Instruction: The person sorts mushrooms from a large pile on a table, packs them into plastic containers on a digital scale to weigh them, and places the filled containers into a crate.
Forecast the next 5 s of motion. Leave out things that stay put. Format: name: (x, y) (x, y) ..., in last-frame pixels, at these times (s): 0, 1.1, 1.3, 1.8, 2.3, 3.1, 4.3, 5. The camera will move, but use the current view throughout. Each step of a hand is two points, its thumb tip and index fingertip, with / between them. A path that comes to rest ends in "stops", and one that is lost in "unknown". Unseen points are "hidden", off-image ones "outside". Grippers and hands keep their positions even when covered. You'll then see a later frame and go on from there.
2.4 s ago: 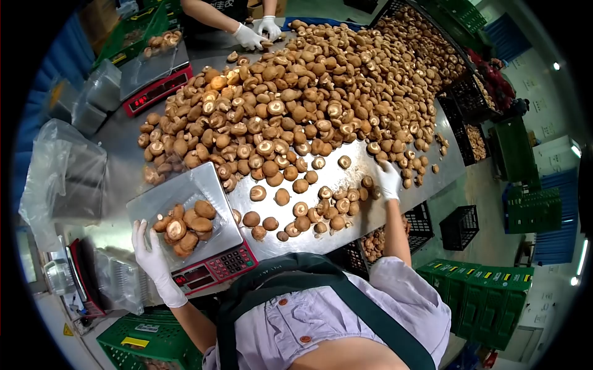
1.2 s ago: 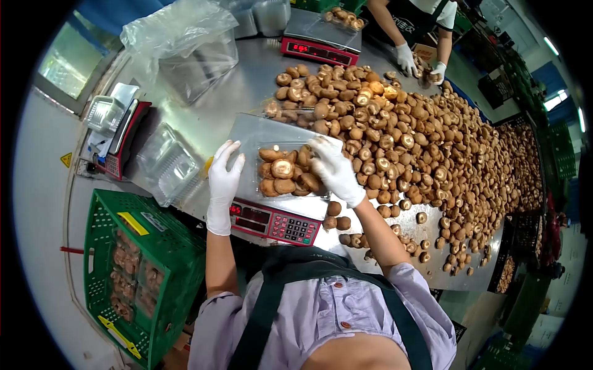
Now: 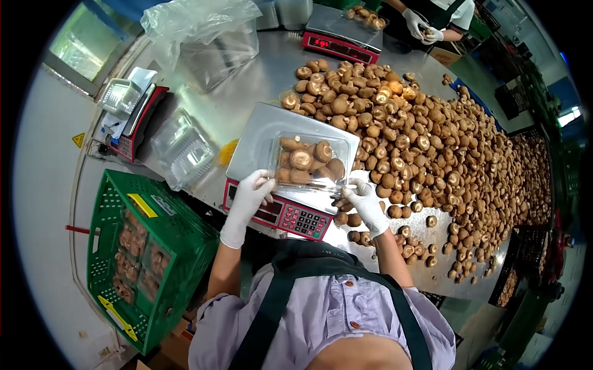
clear plastic clamshell container: (309, 163) (308, 209) (306, 204) (190, 217) (142, 307) hidden hidden hidden
clear plastic clamshell container: (183, 150) (183, 150) (183, 150) (183, 150) (183, 150) (183, 150) (185, 150) (272, 156)
left hand: (273, 181)/(274, 178) (270, 189)/(267, 177) (277, 200)/(263, 173) (170, 234)/(176, 216) (132, 314)/(132, 319) (190, 173)/(186, 169) (178, 155)/(181, 155) (256, 178)/(273, 168)
right hand: (343, 188)/(342, 185) (357, 192)/(357, 190) (343, 204)/(343, 194) (291, 235)/(290, 230) (294, 223)/(293, 222) (330, 236)/(331, 233) (413, 246)/(410, 244) (441, 250)/(435, 237)

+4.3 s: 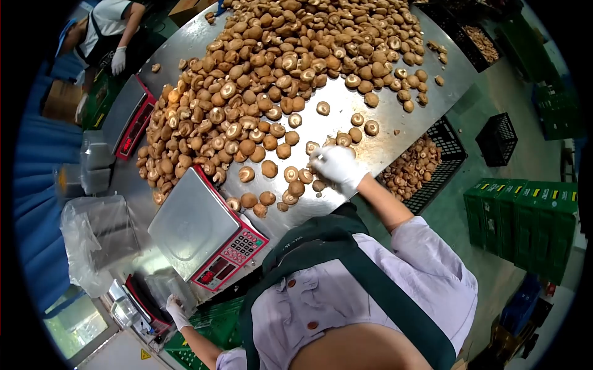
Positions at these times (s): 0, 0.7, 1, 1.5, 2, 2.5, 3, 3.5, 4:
clear plastic clamshell container: (170, 290) (171, 256) (185, 229) stops
left hand: (173, 295)/(173, 294) (186, 271)/(182, 257) (207, 250)/(196, 233) (302, 144)/(290, 133) (277, 169)/(258, 161) (264, 155)/(280, 139) (248, 172)/(260, 154) (269, 150)/(254, 141) (280, 176)/(263, 164)
right hand: (315, 161)/(316, 159) (345, 125)/(327, 123) (317, 171)/(310, 165) (343, 118)/(333, 122) (336, 115)/(327, 119) (317, 122)/(309, 119) (272, 123)/(268, 118) (268, 129)/(261, 122) (295, 113)/(291, 115)

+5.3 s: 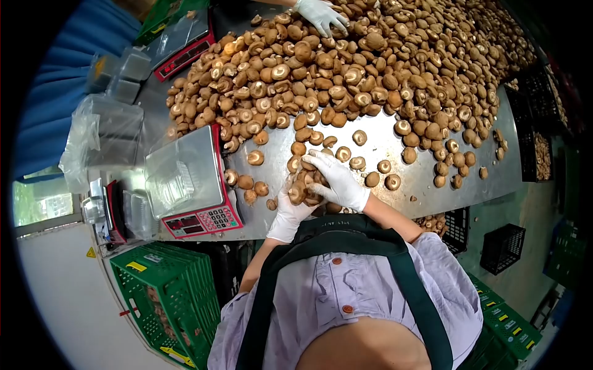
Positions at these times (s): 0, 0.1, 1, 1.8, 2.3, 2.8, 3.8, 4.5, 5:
handful of brown mushrooms: (301, 188) (300, 189) (140, 205) (170, 188) stops
handful of brown mushrooms: hidden hidden hidden (307, 133) (313, 168) (286, 178) (172, 183) stops
handful of brown mushrooms: hidden hidden hidden hidden hidden hidden hidden (282, 171) (312, 188)
left hand: (285, 173)/(309, 166) (284, 177)/(308, 169) (128, 215)/(133, 184) (303, 169)/(296, 149) (292, 150)/(317, 149) (271, 159)/(290, 158) (287, 131)/(281, 119) (274, 157)/(289, 148) (296, 167)/(321, 166)
right hand: (311, 185)/(309, 158) (312, 191)/(308, 161) (344, 155)/(336, 139) (305, 143)/(305, 125) (318, 179)/(311, 155) (320, 142)/(318, 125) (356, 153)/(346, 143) (324, 118)/(323, 108) (337, 149)/(333, 141)

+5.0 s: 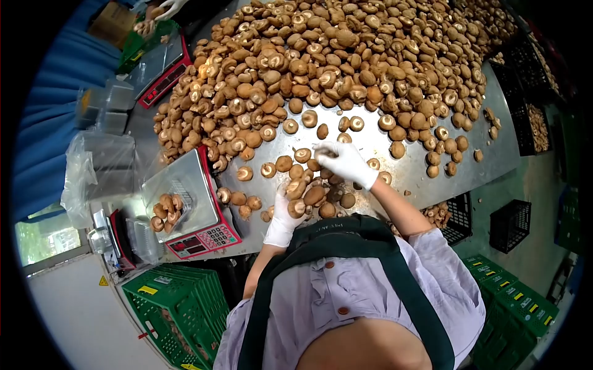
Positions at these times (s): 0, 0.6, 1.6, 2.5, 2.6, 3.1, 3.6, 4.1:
handful of brown mushrooms: (302, 196) (302, 191) (246, 213) (182, 204) stops
few brown mushrooms: hidden (301, 136) (244, 190) (163, 187) (161, 180) (168, 176) (162, 205) (174, 205)
left hand: (283, 179)/(307, 174) (284, 180)/(304, 171) (205, 217)/(224, 212) (132, 220)/(129, 215) (132, 223)/(130, 219) (133, 227)/(132, 222) (159, 214)/(146, 203) (165, 215)/(150, 204)
right hand: (318, 157)/(314, 149) (308, 133)/(300, 124) (243, 175)/(236, 188) (161, 197)/(161, 177) (159, 188)/(159, 172) (164, 172)/(164, 166) (163, 211)/(153, 202) (176, 215)/(171, 205)

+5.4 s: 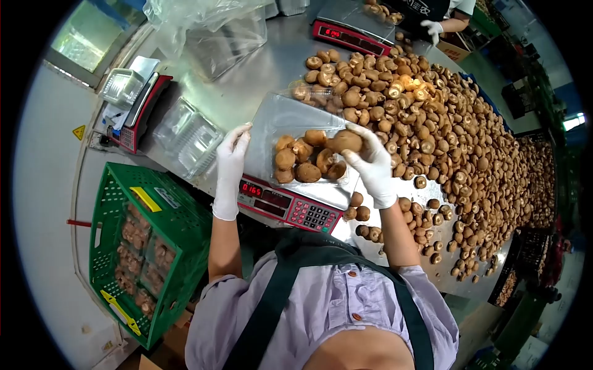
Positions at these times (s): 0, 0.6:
few brown mushrooms: (345, 142) (315, 143)
left hand: (246, 135)/(249, 127) (263, 132)/(264, 124)
right hand: (343, 152)/(349, 129) (332, 154)/(336, 128)

